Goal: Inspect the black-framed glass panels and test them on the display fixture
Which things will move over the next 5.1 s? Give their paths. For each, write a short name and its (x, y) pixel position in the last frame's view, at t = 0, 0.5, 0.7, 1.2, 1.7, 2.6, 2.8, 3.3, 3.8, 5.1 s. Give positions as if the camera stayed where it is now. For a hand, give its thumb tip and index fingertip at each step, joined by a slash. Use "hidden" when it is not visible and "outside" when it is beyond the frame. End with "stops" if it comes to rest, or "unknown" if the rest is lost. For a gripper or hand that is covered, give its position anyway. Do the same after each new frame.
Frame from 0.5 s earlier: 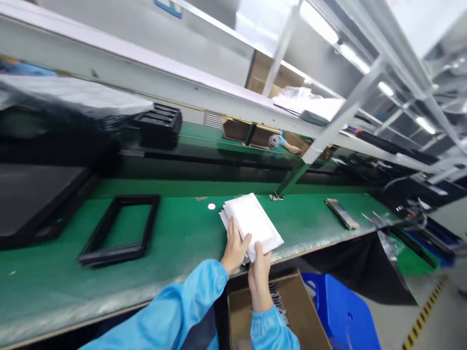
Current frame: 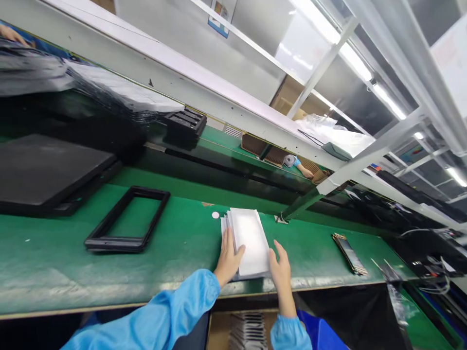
bunch of white protective sleeves: (250, 241) (256, 238) (258, 233) (207, 236) (205, 242) (209, 241) (210, 238) (214, 232) (222, 225) (202, 212)
bunch of white protective sleeves: (237, 248) (251, 249) stops
stack of black plastic frames: hidden hidden hidden hidden hidden hidden hidden (193, 266) (208, 262) (198, 241)
left hand: (241, 247)/(231, 228) (248, 243)/(245, 226) (243, 237)/(238, 214) (193, 226)/(191, 202) (189, 225)/(182, 229) (197, 221)/(190, 216) (197, 215)/(192, 220) (201, 202)/(194, 201) (207, 198)/(198, 197) (200, 181)/(197, 176)
right hand: (272, 250)/(274, 247) (269, 244)/(270, 241) (269, 242)/(275, 231) (231, 244)/(232, 221) (232, 228)/(226, 228) (240, 223)/(233, 224) (242, 224)/(236, 223) (247, 219)/(242, 212) (251, 214)/(248, 215) (202, 247)/(218, 224)

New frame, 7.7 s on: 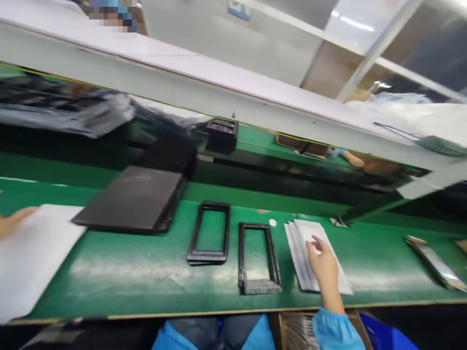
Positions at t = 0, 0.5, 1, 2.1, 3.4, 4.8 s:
bunch of white protective sleeves: (315, 255) (315, 255) (312, 248) (340, 263) (341, 262) (341, 239)
right hand: (306, 242)/(310, 239) (323, 240)/(324, 238) (330, 243)/(328, 237) (390, 264)/(373, 258) (388, 269)/(377, 268) (336, 266)/(342, 256)

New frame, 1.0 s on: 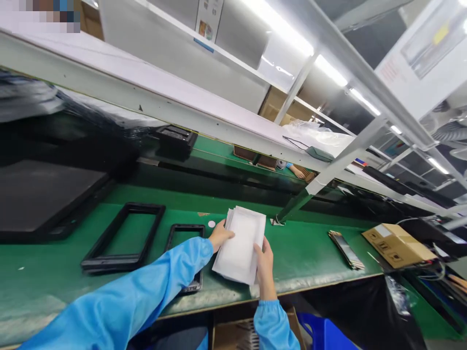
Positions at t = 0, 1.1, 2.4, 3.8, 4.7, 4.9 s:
bunch of white protective sleeves: (240, 245) (248, 250) (250, 249) (259, 230) (288, 215) (279, 151)
stack of black plastic frames: hidden hidden hidden (244, 257) (238, 249) (246, 243)
left hand: (238, 222)/(237, 218) (239, 237)/(232, 228) (242, 227)/(238, 228) (257, 223)/(251, 219) (282, 201)/(274, 197) (257, 148)/(247, 143)
right hand: (255, 238)/(258, 233) (281, 242)/(272, 241) (279, 247)/(274, 248) (252, 256)/(260, 247) (250, 246)/(252, 243) (251, 246)/(255, 242)

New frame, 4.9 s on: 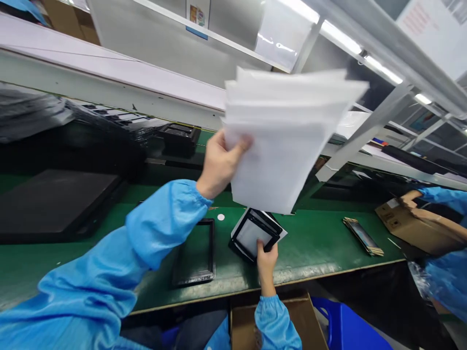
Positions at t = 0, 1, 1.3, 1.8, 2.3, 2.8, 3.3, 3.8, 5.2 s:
bunch of white protective sleeves: (281, 138) outside outside stops
stack of black plastic frames: (256, 234) (258, 236) (258, 237) (255, 242) (253, 249) (250, 254) (244, 250) (238, 247) (229, 242)
single white protective sleeve: (276, 227) (278, 228) (278, 229) (273, 234) (258, 243) (270, 216) (91, 249) outside outside

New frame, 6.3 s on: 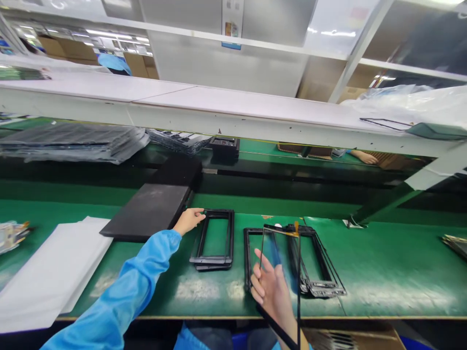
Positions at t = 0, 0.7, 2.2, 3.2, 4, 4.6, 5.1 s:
black-bordered glass panel: (278, 284) (266, 280) (275, 286) (281, 302) (282, 306) (273, 290) (274, 289)
single black plastic frame: (213, 236) (227, 284) (274, 290) (277, 306) (275, 312) (265, 295) (266, 294)
left hand: (209, 210)/(207, 209) (209, 259)/(219, 245) (251, 258)/(248, 236) (260, 274)/(259, 255) (267, 287)/(273, 255) (251, 260)/(243, 250) (250, 260)/(241, 232)
right hand: (277, 262)/(255, 253) (275, 265)/(271, 238) (286, 282)/(293, 257) (308, 265)/(300, 248) (285, 269)/(280, 264) (315, 269)/(306, 286) (310, 276)/(303, 269)

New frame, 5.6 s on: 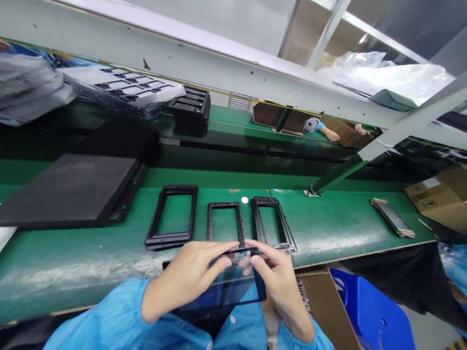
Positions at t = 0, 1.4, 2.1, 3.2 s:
black-bordered glass panel: (217, 280) (237, 264) (228, 285) (216, 273)
single black plastic frame: (217, 280) (237, 264) (228, 285) (216, 273)
left hand: (231, 257)/(243, 249) (213, 239)/(209, 225) (227, 252)/(231, 253) (194, 249)/(203, 243)
right hand: (248, 256)/(242, 242) (287, 245)/(273, 236) (264, 255)/(264, 251) (262, 245)/(261, 244)

